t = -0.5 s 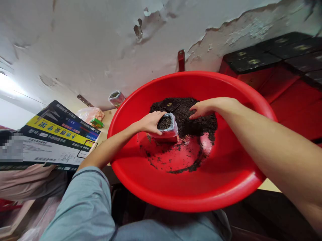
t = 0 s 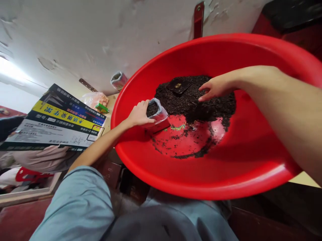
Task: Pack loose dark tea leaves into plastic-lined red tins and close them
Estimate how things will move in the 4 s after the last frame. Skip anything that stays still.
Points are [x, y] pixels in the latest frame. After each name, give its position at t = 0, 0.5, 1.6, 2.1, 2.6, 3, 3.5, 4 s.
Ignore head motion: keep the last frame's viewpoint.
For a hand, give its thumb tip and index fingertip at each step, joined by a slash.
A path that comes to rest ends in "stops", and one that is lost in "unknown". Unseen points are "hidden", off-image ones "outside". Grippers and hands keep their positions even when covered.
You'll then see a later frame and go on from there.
red tin with plastic liner: [156, 116] [161, 116] [174, 111] [170, 124] [164, 124] [167, 124] [169, 128] [165, 123]
left hand: [154, 123]/[151, 106] [158, 121]/[154, 102] [170, 118]/[168, 98] [163, 132]/[172, 107] [157, 121]/[160, 116] [153, 119]/[155, 118] [155, 124]/[158, 124] [151, 119]/[156, 119]
right hand: [196, 89]/[203, 87] [195, 93]/[200, 93] [193, 91]/[203, 93] [192, 94]/[199, 92] [169, 122]/[176, 119] [176, 119]/[174, 110] [180, 121]/[178, 114] [178, 116]/[174, 110]

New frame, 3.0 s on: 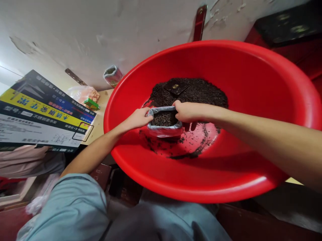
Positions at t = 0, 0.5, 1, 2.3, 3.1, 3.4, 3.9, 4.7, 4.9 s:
left hand: [151, 118]/[152, 117] [152, 123]/[155, 123] [149, 118]/[154, 117] [164, 115]/[157, 97] [158, 101]/[159, 94] [154, 92]/[151, 92] [167, 118]/[171, 110] [169, 112]/[172, 112] [173, 121]/[167, 125]
right hand: [175, 119]/[173, 110] [179, 121]/[176, 114] [178, 116]/[172, 110] [182, 93]/[183, 83] [183, 98]/[180, 89] [185, 100]/[181, 92] stops

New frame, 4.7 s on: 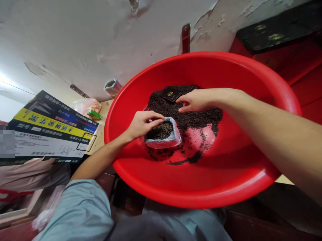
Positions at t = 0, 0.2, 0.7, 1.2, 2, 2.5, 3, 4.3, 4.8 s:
left hand: [163, 121]/[165, 121] [166, 130]/[161, 133] [154, 119]/[144, 106] [162, 115]/[151, 102] [154, 107]/[156, 100] [147, 98]/[147, 91] [161, 132]/[167, 123] [161, 130]/[176, 117] [150, 99]/[155, 88]
right hand: [178, 111]/[174, 103] [178, 110]/[174, 102] [181, 108]/[177, 101] [180, 110]/[176, 104] [183, 111]/[178, 104] stops

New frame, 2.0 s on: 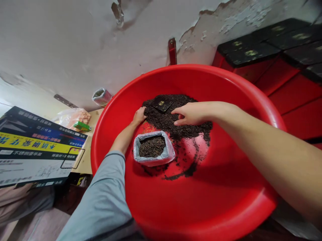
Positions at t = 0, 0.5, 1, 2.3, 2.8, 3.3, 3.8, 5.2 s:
left hand: [146, 116]/[147, 109] [138, 109]/[138, 102] [154, 147]/[159, 137] [154, 146]/[168, 132] [140, 113]/[145, 101] [154, 130]/[144, 120] [161, 121]/[148, 112] [155, 138]/[157, 131]
right hand: [174, 124]/[170, 116] [174, 123]/[170, 115] [174, 124]/[171, 116] [172, 122]/[173, 114] [174, 125]/[171, 115] [174, 126]/[169, 117] [172, 131]/[169, 124] [176, 126]/[172, 119]

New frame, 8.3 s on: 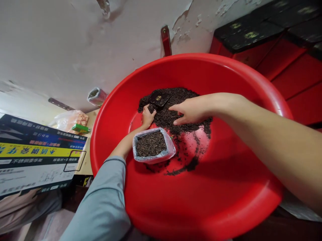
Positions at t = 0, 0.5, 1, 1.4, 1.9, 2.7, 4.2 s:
left hand: [154, 110]/[149, 105] [142, 105]/[140, 104] [147, 122]/[144, 117] [157, 146]/[161, 135] [172, 163]/[163, 129] [147, 129]/[154, 110] [105, 135]/[107, 120]
right hand: [173, 125]/[169, 117] [176, 121]/[172, 113] [175, 119]/[172, 110] [178, 121]/[175, 110] [174, 118]/[173, 109] [160, 103]/[158, 91] [168, 105]/[169, 89]

